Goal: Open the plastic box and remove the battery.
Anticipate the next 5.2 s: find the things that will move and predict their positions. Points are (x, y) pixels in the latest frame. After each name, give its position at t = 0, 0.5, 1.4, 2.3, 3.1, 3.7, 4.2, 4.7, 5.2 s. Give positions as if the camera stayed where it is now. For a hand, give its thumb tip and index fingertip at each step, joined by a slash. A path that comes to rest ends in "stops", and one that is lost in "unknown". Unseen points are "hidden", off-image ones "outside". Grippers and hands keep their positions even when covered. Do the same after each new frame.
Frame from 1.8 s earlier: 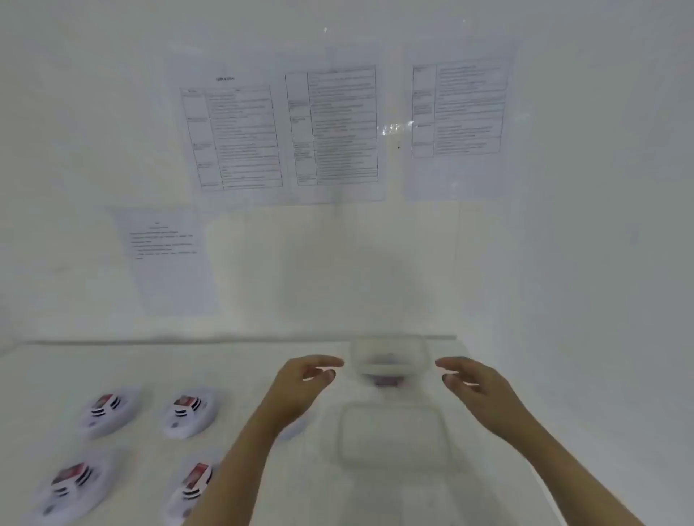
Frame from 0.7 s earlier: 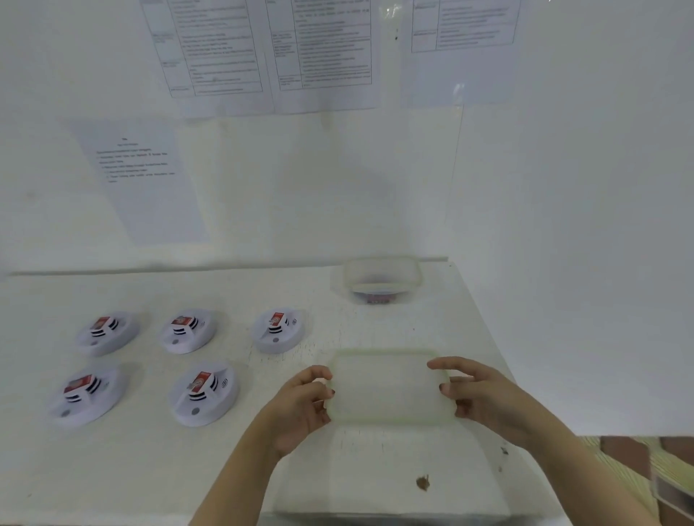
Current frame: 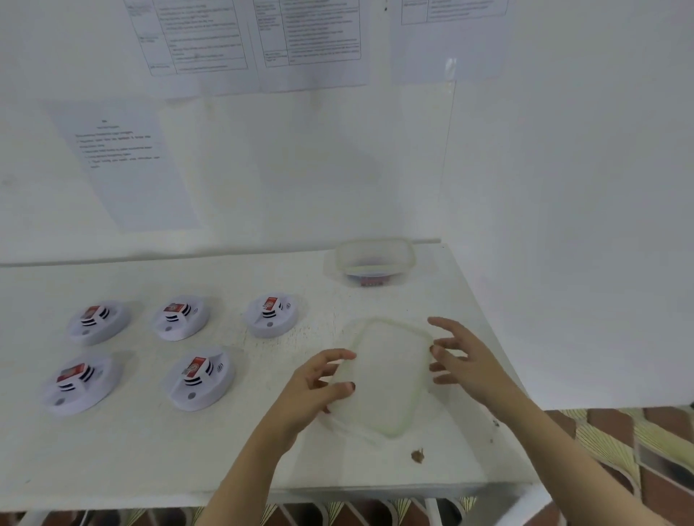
green-rimmed clear lid: (382, 375) (386, 379) (379, 377) (380, 363) (383, 233) (375, 242) (379, 258) stops
clear plastic box of batteries: (374, 265) (374, 265) (374, 265) (374, 265) (374, 265) (374, 265) (377, 275) (381, 305) (380, 305)
green-rimmed clear lid: (374, 255) (374, 255) (374, 255) (374, 255) (374, 255) (374, 255) (377, 265) (381, 293) (380, 291)
left hand: (356, 387)/(358, 357) (349, 391)/(362, 360) (347, 355)/(353, 341) (316, 357)/(327, 341) (334, 203)/(327, 195) (349, 230)/(344, 225) (346, 265)/(337, 250) (341, 298)/(349, 282) (353, 289)/(360, 275)
right hand: (430, 344)/(424, 319) (412, 371)/(407, 356) (410, 391)/(395, 333) (429, 348)/(424, 341) (424, 206)/(437, 204) (401, 224)/(407, 226) (410, 256)/(421, 238) (418, 290)/(410, 269) (412, 298)/(418, 271)

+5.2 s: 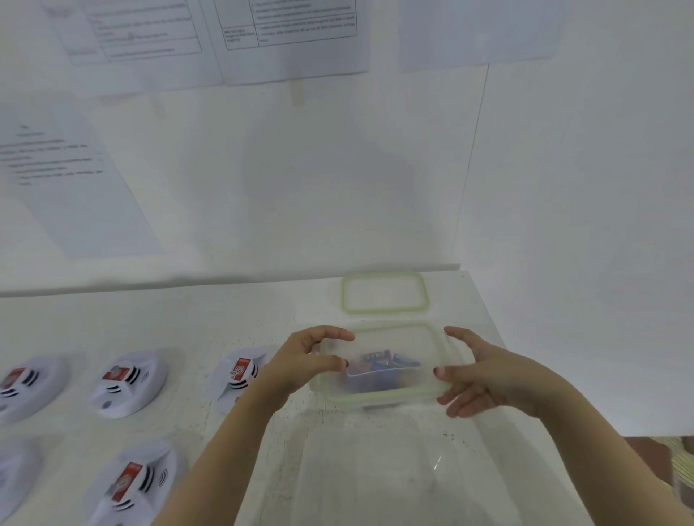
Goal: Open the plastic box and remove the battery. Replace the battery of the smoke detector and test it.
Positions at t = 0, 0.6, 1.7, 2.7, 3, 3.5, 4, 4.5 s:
green-rimmed clear lid: (385, 361) (392, 357) (396, 351) (388, 274) (380, 280) (382, 292) stops
left hand: (348, 364)/(358, 340) (368, 369)/(364, 349) (339, 349)/(349, 341) (322, 270)/(321, 273) (330, 284)/(328, 279) (327, 302)/(331, 297) (329, 348)/(339, 333) (251, 379)/(263, 364)
right hand: (430, 377)/(436, 328) (418, 349)/(419, 315) (425, 313)/(437, 297) (450, 242)/(451, 248) (423, 254)/(431, 264) (442, 285)/(440, 281) (441, 334)/(437, 327) (390, 337)/(379, 326)

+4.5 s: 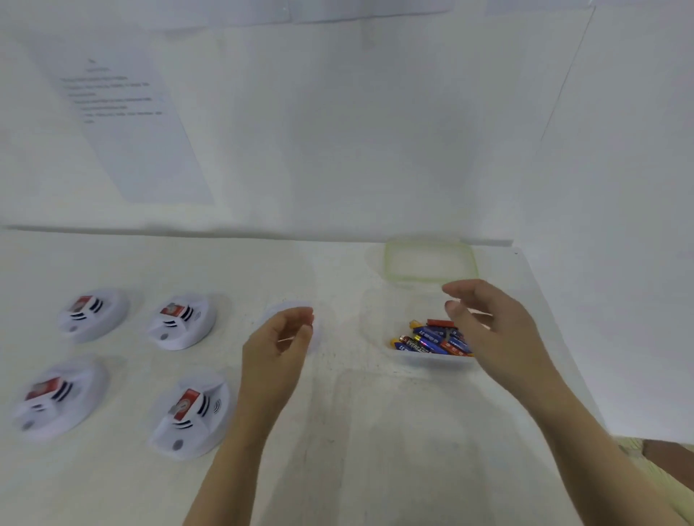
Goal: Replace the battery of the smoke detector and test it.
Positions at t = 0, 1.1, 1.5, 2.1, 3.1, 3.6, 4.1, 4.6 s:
white smoke detector: (193, 414) (170, 401) (169, 411) (178, 447) (166, 431) (190, 424) (241, 420) (299, 381)
white mounting plate: hidden (138, 399) (131, 411) (142, 453) (219, 436) (246, 444) stops
blue and yellow battery: hidden hidden hidden hidden (158, 439) (186, 431) (237, 424) (352, 407)
blue and yellow battery: hidden hidden hidden hidden (156, 435) (184, 428) (240, 423) (301, 382)
left hand: (303, 327)/(316, 314) (110, 439)/(163, 357) (134, 494)/(161, 356) (156, 505)/(162, 407) (142, 498)/(152, 390) (168, 502)/(171, 378) (234, 489)/(221, 372) (297, 461)/(287, 336)
right hand: (450, 300)/(441, 289) (122, 463)/(214, 343) (124, 463)/(176, 368) (132, 491)/(143, 411) (210, 466)/(234, 411) (184, 439)/(164, 413) (243, 421)/(240, 408) (365, 391)/(365, 387)

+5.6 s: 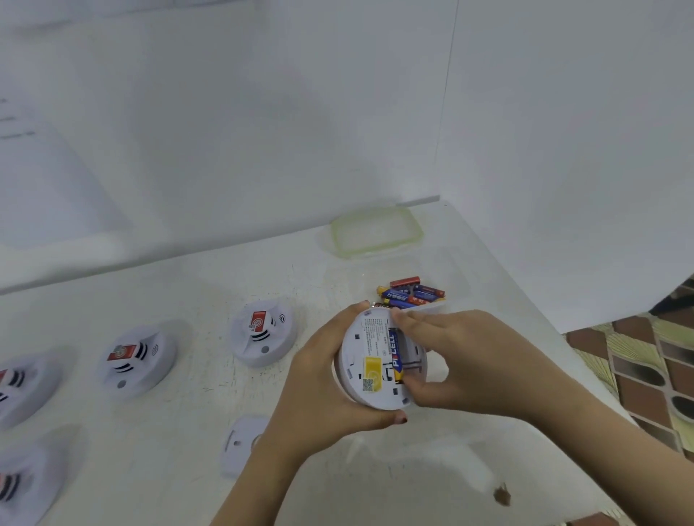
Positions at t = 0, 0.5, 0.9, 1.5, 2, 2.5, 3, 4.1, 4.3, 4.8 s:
white smoke detector: (380, 358) (381, 351) (357, 339) (357, 320) (362, 312) (372, 311) (378, 312) (354, 302) stops
blue and yellow battery: (396, 355) (401, 356) (420, 356) (456, 414) stops
blue and yellow battery: hidden hidden hidden (397, 298) (385, 256) (388, 295) (397, 302) (371, 288) stops
blue and yellow battery: hidden hidden hidden hidden hidden hidden hidden hidden (392, 299) (396, 269)
left hand: (408, 416)/(373, 305) (411, 400)/(369, 313) (396, 382)/(337, 305) (398, 354)/(330, 282) (399, 344)/(342, 277) (410, 342)/(352, 272) (417, 347)/(359, 269) (390, 332)/(331, 268) stops
right hand: (407, 378)/(389, 322) (413, 378)/(384, 332) (444, 351)/(425, 352) (386, 282)/(374, 273) (379, 241)/(379, 236) (375, 285)/(371, 273) (398, 287)/(373, 278) (394, 293)/(400, 292) (401, 299)/(401, 296) (393, 269)/(386, 256)

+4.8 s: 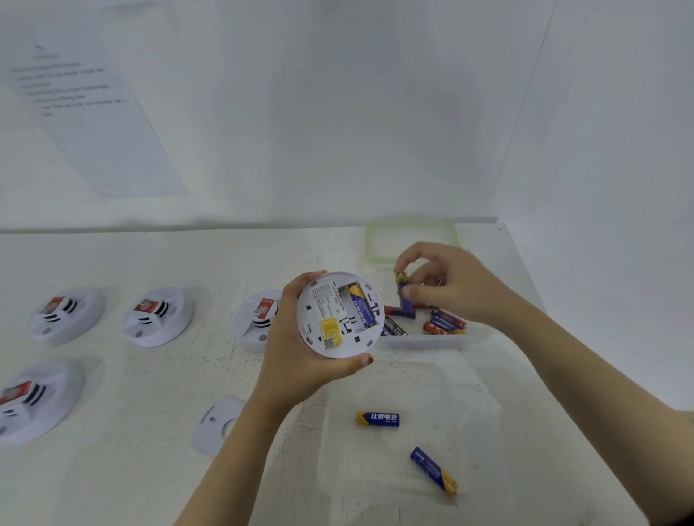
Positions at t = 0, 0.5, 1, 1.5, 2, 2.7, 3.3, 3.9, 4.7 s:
white smoke detector: (340, 316) (348, 320) (312, 352) (189, 390) (119, 434) (129, 430) (127, 429) (125, 428) (116, 432)
white mounting plate: (220, 426) (220, 426) (220, 426) (220, 426) (220, 426) (208, 433) (103, 436) stops
blue and yellow battery: (362, 305) (372, 305) (340, 335) (219, 371) (148, 416) (152, 424) hidden hidden hidden
blue and yellow battery: (404, 293) (375, 328) (327, 346) (203, 382) (133, 425) (140, 426) hidden hidden hidden
left hand: (370, 357)/(328, 276) (383, 362)/(336, 277) (345, 401)/(292, 296) (212, 455)/(173, 330) (138, 492)/(114, 385) (131, 491)/(131, 381) (128, 483)/(127, 382) (126, 481)/(126, 382) (121, 488)/(118, 389)
right hand: (402, 291)/(397, 276) (377, 340)/(367, 324) (329, 367)/(328, 281) (211, 400)/(213, 320) (152, 437)/(154, 368) (184, 466)/(231, 403) (101, 465)/(127, 395) (100, 463)/(116, 392) (81, 467)/(136, 401)

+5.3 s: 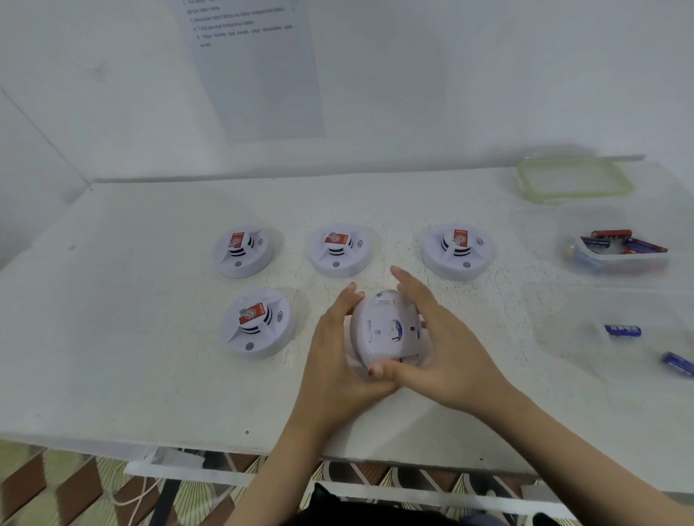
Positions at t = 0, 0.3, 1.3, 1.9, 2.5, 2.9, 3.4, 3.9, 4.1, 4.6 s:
white smoke detector: (386, 332) (399, 334) (400, 332) stops
left hand: (410, 367)/(358, 282) (416, 383)/(362, 285) (411, 365)/(371, 296) (411, 365)/(372, 294) (412, 364)/(372, 295) (408, 370)/(375, 296) (403, 377)/(377, 295) (394, 379)/(376, 296) (393, 378)/(375, 297) (399, 377)/(375, 294)
right hand: (369, 368)/(391, 267) (402, 353)/(403, 274) (406, 368)/(401, 291) (410, 367)/(403, 291) (411, 365)/(404, 290) (420, 349)/(405, 290) (420, 346)/(406, 289) (424, 347)/(405, 290) (418, 351)/(408, 291) (417, 352)/(409, 290)

